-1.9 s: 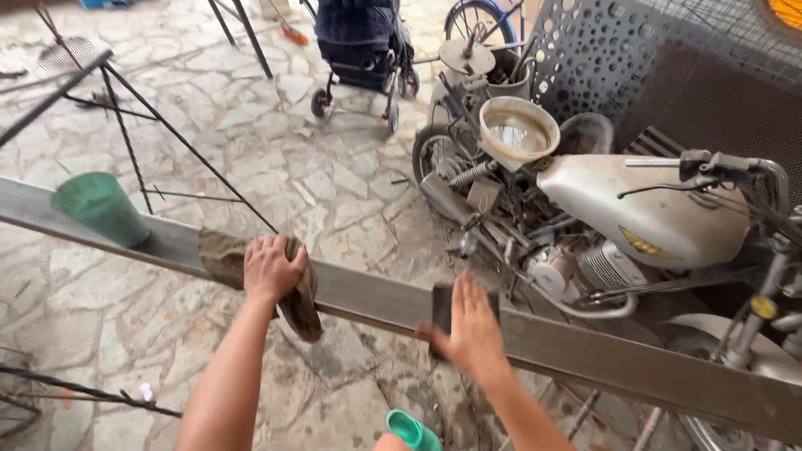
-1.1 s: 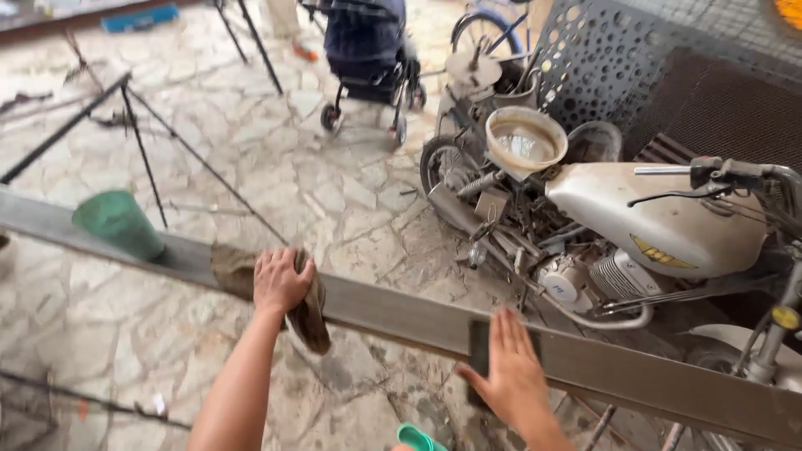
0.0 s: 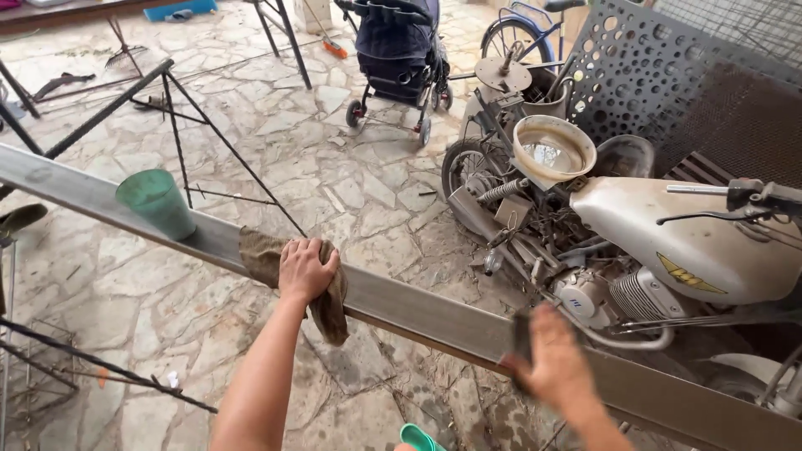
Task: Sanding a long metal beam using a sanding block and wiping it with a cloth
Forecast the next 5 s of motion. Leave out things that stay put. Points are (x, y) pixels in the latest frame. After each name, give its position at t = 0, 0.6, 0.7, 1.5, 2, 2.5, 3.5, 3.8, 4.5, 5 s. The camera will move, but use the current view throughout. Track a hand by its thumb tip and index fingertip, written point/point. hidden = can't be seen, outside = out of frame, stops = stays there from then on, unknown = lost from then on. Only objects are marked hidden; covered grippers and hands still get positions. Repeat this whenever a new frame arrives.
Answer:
dark sanding pad: (536, 345) (514, 351) (532, 333) (515, 329) (578, 366) (553, 368) (451, 330) (475, 331) (276, 205) (128, 170)
right hand: (503, 351)/(539, 306) (481, 368)/(506, 313) (496, 334)/(533, 296) (477, 328)/(514, 295) (540, 357)/(582, 326) (513, 372)/(553, 328) (433, 343)/(454, 300) (444, 359)/(483, 326) (274, 245)/(274, 190) (143, 160)/(129, 164)

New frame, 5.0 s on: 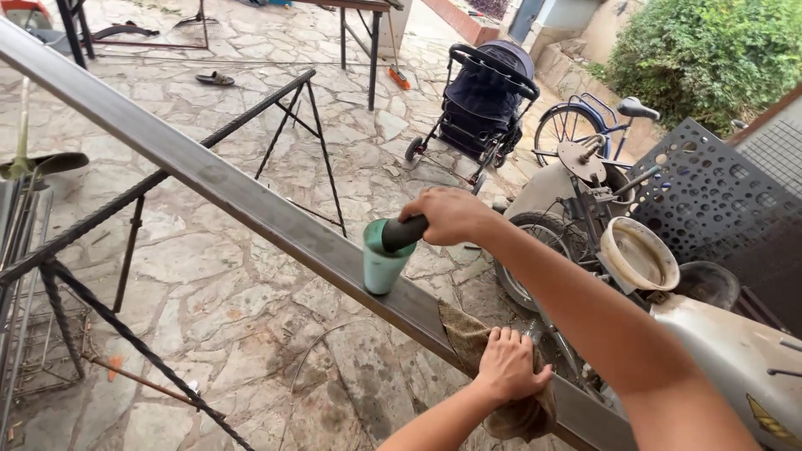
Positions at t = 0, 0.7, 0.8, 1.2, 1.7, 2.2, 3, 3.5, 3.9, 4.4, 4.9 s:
dark sanding pad: (403, 233) (394, 243) (395, 243) (391, 247) (380, 246) (396, 266) (393, 255) (393, 257) (492, 194) outside (665, 449)
right hand: (434, 231)/(400, 224) (416, 250)/(402, 247) (418, 248)/(392, 244) (403, 254)/(384, 243) (339, 264)/(384, 270) (349, 265)/(388, 273) (409, 244)/(375, 242) (406, 244)/(377, 242) (513, 186)/(492, 168) outside (611, 415)/(645, 398)

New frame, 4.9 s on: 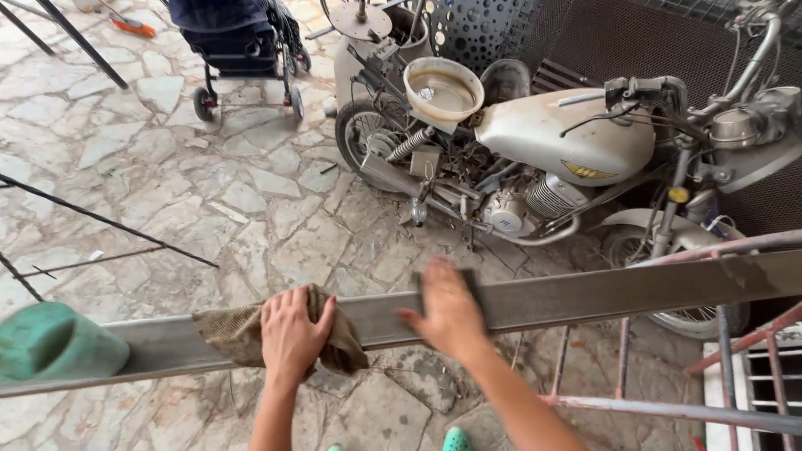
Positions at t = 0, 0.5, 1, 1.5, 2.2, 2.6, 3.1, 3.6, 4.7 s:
dark sanding pad: (449, 298) (481, 291) (469, 320) (549, 300) (541, 290) (486, 289) (415, 311) (391, 336) (573, 301)
right hand: (388, 308)/(426, 259) (418, 288)/(458, 272) (405, 350)/(449, 282) (497, 284)/(541, 256) (480, 285)/(531, 247) (426, 299)/(470, 252) (360, 332)/(385, 276) (343, 370)/(360, 302) (526, 288)/(574, 260)

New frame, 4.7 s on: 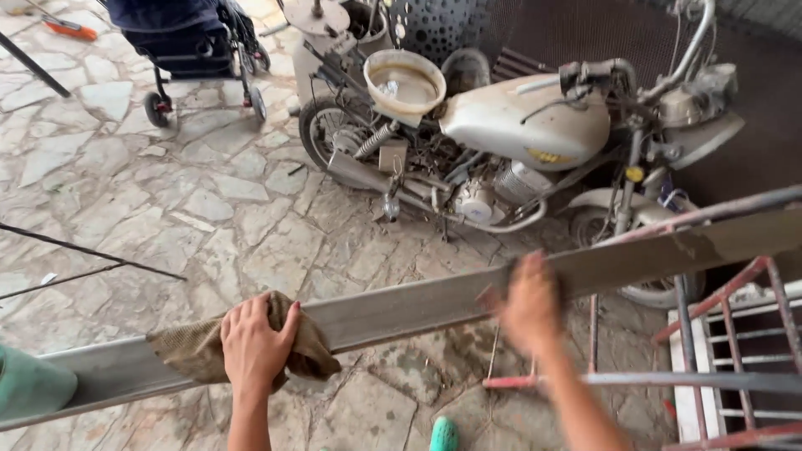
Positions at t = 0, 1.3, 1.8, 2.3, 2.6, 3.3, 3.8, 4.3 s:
dark sanding pad: (531, 291) (543, 292) (517, 285) (526, 284) (418, 308) (379, 335) (465, 314) (493, 290)
olive-brown cloth: (244, 345) (231, 347) (237, 348) (237, 346) (258, 349) (266, 348) stops
left hand: (296, 306)/(271, 300) (289, 327)/(251, 304) (286, 326)/(252, 307) (292, 328)/(263, 292) (297, 326)/(275, 297) (295, 325)/(274, 299) (297, 334)/(272, 298) (299, 331)/(275, 296)
right hand: (486, 281)/(531, 250) (505, 316)/(526, 266) (462, 293)/(508, 258) (481, 286)/(523, 258) (374, 332)/(396, 300) (325, 386)/(352, 316) (425, 327)/(449, 296) (446, 300)/(485, 256)

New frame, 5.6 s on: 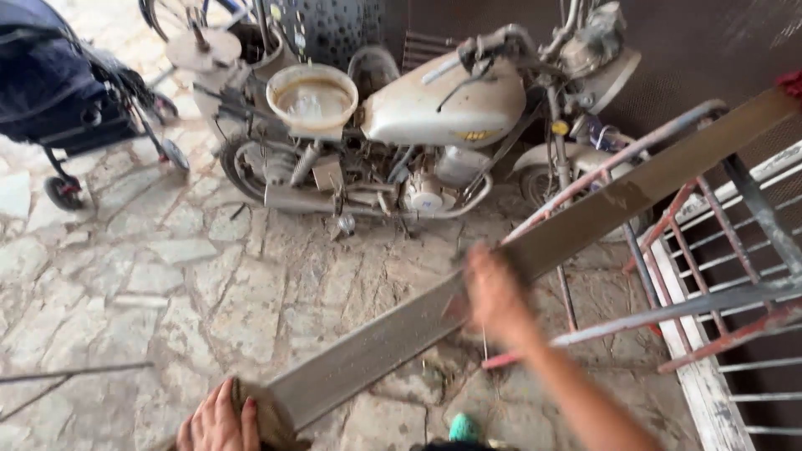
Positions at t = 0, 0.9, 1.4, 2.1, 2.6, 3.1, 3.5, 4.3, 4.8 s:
dark sanding pad: (493, 282) (412, 359) (416, 361) (485, 278) (449, 290) (407, 337) (390, 345) (400, 348) (389, 332)
olive-brown cloth: (248, 422) (287, 399) (285, 400) (279, 400) (281, 409) (281, 409) (281, 409) (281, 409) (280, 400)
left hand: (248, 399)/(230, 377) (308, 365)/(292, 343) stops
right hand: (478, 274)/(466, 281) (390, 443)/(362, 357) (390, 450)/(374, 351) (422, 311)/(457, 252) (412, 328)/(430, 277) (387, 370)/(387, 309) (374, 392)/(371, 323) (395, 374)/(384, 315) (399, 370)/(374, 316)

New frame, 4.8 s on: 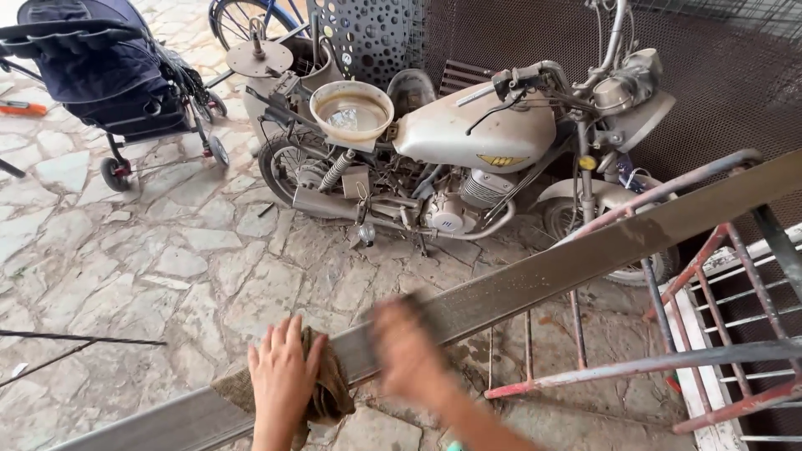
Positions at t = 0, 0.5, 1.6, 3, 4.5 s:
dark sanding pad: (401, 328) (383, 363) (377, 350) (455, 339) (488, 287)
olive-brown cloth: (291, 378) (300, 384) (294, 386) (295, 379) (384, 344)
left hand: (322, 336)/(301, 317) (320, 333)/(311, 349) (312, 337)/(317, 345) (339, 416)/(308, 335) (422, 369)/(401, 299)
right hand: (406, 365)/(388, 312) (350, 436)/(364, 340) (377, 370)/(380, 312) (422, 407)/(429, 323) (434, 334)/(474, 261)

